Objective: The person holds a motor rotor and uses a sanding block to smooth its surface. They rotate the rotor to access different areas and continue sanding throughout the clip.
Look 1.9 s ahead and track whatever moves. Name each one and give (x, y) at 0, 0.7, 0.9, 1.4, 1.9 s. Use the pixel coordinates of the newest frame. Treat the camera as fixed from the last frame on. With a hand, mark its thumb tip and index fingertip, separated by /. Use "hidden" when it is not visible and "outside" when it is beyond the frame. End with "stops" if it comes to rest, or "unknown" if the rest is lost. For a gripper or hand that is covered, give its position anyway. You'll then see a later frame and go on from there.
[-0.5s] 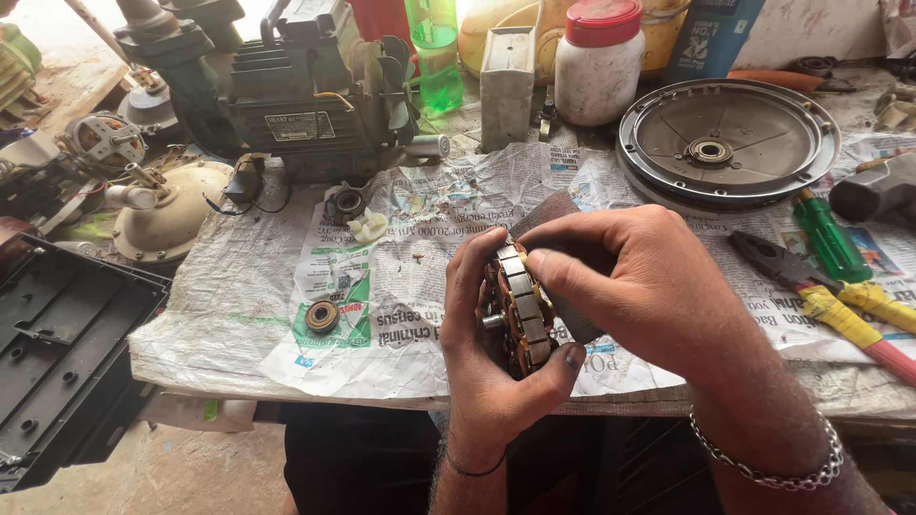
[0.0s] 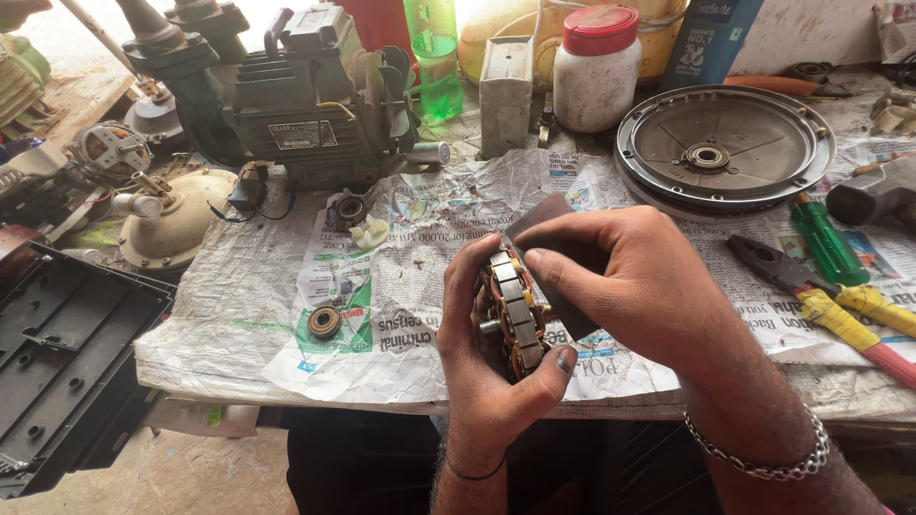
motor rotor with copper windings: (515, 312) (513, 311) (507, 307) (499, 323) (502, 311)
dark brown sanding block: (555, 250) (558, 265) (606, 260) (597, 313) (585, 318)
left hand: (559, 359)/(497, 237) (562, 353)/(491, 233) (555, 349)/(489, 233) (522, 348)/(468, 237) (518, 337)/(474, 230)
right hand: (538, 261)/(523, 246) (557, 312)/(524, 260) (584, 284)/(569, 239) (571, 329)/(563, 288) (560, 320)/(551, 277)

